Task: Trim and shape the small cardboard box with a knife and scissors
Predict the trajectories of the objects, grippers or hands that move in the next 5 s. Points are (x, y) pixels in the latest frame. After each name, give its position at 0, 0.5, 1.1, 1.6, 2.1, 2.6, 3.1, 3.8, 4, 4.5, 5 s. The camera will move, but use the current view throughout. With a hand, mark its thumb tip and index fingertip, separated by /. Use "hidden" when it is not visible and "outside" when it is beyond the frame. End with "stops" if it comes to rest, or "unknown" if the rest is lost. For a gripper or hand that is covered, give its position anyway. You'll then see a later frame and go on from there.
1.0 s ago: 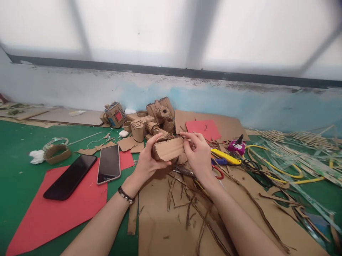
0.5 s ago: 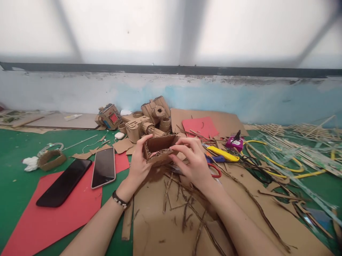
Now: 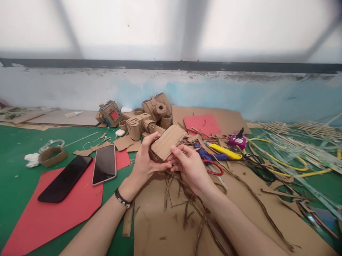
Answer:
small open cardboard box: (163, 152) (162, 151) (162, 151) (157, 149) (157, 149) (157, 149) (163, 158) (160, 160) stops
flat cardboard lid piece: (169, 142) (160, 136) (159, 138) (145, 130) hidden hidden hidden hidden hidden hidden hidden
yellow utility knife: (225, 151) (225, 151) (225, 151) (219, 147) (200, 135) (198, 140) (194, 144) (198, 149) (195, 150) (192, 149) (192, 149)
left hand: (173, 166)/(157, 135) (155, 143)/(152, 136) (158, 144)/(152, 137) (139, 136)/(139, 130) (136, 132)/(141, 132) (158, 145)/(147, 132) (176, 165)/(166, 136) (180, 161)/(175, 142) (179, 164)/(175, 145) stops
right hand: (169, 146)/(173, 155) (199, 131)/(194, 123) (175, 147)/(167, 135) (215, 148)/(213, 142) (197, 134)/(194, 124) (198, 131)/(191, 134) (192, 135)/(189, 145) (184, 147)/(187, 150) (182, 149)/(184, 150) stops

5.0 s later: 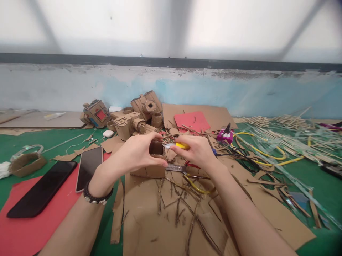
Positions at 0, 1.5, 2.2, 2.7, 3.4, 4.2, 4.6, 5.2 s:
small open cardboard box: (150, 160) (153, 161) (153, 160) (153, 159) (152, 160) (156, 153) (165, 166) (166, 164)
yellow utility knife: (182, 146) (185, 143) (182, 146) (182, 145) (193, 140) (180, 145) (181, 149) (197, 139)
left hand: (169, 164)/(163, 142) (170, 165)/(161, 148) (170, 164)/(160, 148) (170, 163)/(161, 149) (170, 164)/(160, 148) (165, 151)/(155, 138) (174, 166)/(162, 144) (175, 171)/(161, 146)
right hand: (170, 145)/(176, 147) (171, 143)/(180, 144) (169, 145)/(179, 146) (169, 145)/(179, 146) (178, 138)/(186, 141) (170, 141)/(171, 145) (171, 150)/(167, 147) (184, 135)/(182, 138)

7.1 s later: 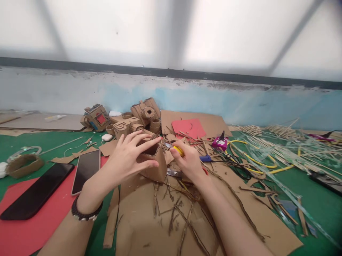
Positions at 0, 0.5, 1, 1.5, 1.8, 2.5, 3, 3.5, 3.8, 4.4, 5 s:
small open cardboard box: (154, 161) (153, 163) (148, 162) (147, 163) (147, 163) (144, 165) (144, 165) (144, 165) (145, 164) (146, 167) (145, 167)
yellow utility knife: (178, 150) (176, 153) (173, 157) (172, 157) (179, 149) (167, 162) (203, 139) (170, 161) (172, 161) (185, 151) (172, 162)
left hand: (157, 161)/(160, 140) (158, 161)/(158, 146) (155, 163)/(155, 141) (152, 165)/(154, 146) (153, 166)/(152, 144) (149, 166)/(150, 150) (148, 167)/(149, 152) (148, 168)/(151, 152) (148, 166)/(151, 152) (152, 171)/(155, 152) (151, 172)/(154, 148)
right hand: (170, 147)/(170, 151) (168, 151)/(171, 155) (162, 156)/(174, 163) (161, 158)/(173, 161) (171, 145)/(179, 152) (156, 165)/(168, 164) (189, 135)/(196, 147) (157, 164)/(170, 162) (157, 166)/(170, 164) (176, 150)/(184, 156) (161, 163)/(173, 163)

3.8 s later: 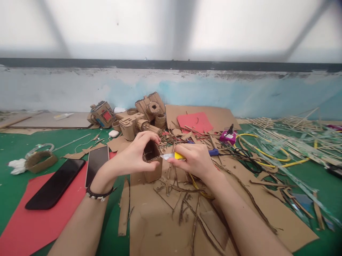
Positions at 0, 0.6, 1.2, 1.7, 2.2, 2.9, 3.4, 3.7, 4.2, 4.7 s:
small open cardboard box: (152, 159) (154, 162) (153, 162) (156, 160) (157, 163) (154, 154) (151, 148) (159, 143) (164, 141) (164, 142)
yellow utility knife: (179, 156) (192, 145) (180, 157) (183, 154) (197, 138) (185, 142) (186, 161) (178, 158) (174, 152) (171, 153)
left hand: (156, 161)/(158, 147) (160, 166)/(162, 147) (159, 166)/(161, 143) (164, 175)/(161, 137) (158, 177)/(165, 142) (162, 173)/(140, 136) (156, 167)/(147, 143) (169, 161)/(154, 138) (173, 156)/(160, 139) (171, 157)/(160, 141)
right hand: (165, 160)/(177, 158) (184, 145)/(191, 151) (169, 158)/(181, 158) (174, 156)/(182, 159) (184, 136)/(192, 145) (180, 141)/(179, 144) (177, 149)/(181, 161) (171, 145)/(175, 157) (170, 141)/(176, 152) (165, 145)/(176, 157)

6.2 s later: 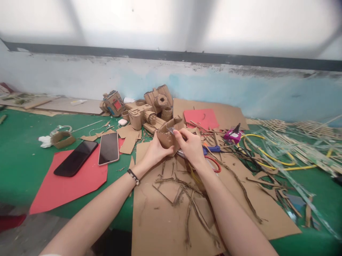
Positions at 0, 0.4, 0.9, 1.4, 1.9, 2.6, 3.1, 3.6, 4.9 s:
small open cardboard box: (170, 135) (170, 133) (170, 134) (166, 131) (166, 132) (166, 131) (165, 131) (166, 131) (170, 134)
yellow utility knife: (178, 138) (177, 140) (177, 141) (179, 140) (178, 140) (177, 141) (177, 142) (179, 141) (205, 129)
left hand: (174, 146)/(166, 132) (175, 145)/(167, 132) (173, 143)/(166, 132) (170, 139)/(158, 122) (170, 144)/(160, 124) (171, 143)/(159, 125) (172, 141)/(158, 125) (171, 144)/(160, 126) (168, 147)/(162, 128)
right hand: (172, 131)/(178, 142) (173, 131)/(180, 142) (171, 136)/(179, 147) (172, 139)/(172, 135) (173, 137)/(174, 135) (170, 138)/(174, 142) (169, 139)/(174, 142) (170, 137)/(171, 139) (196, 126)/(198, 133)

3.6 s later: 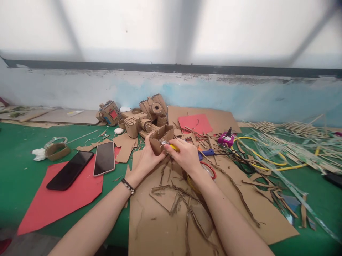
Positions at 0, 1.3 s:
yellow utility knife: (174, 147) (198, 135)
right hand: (165, 144)/(167, 146) (190, 132)/(193, 139)

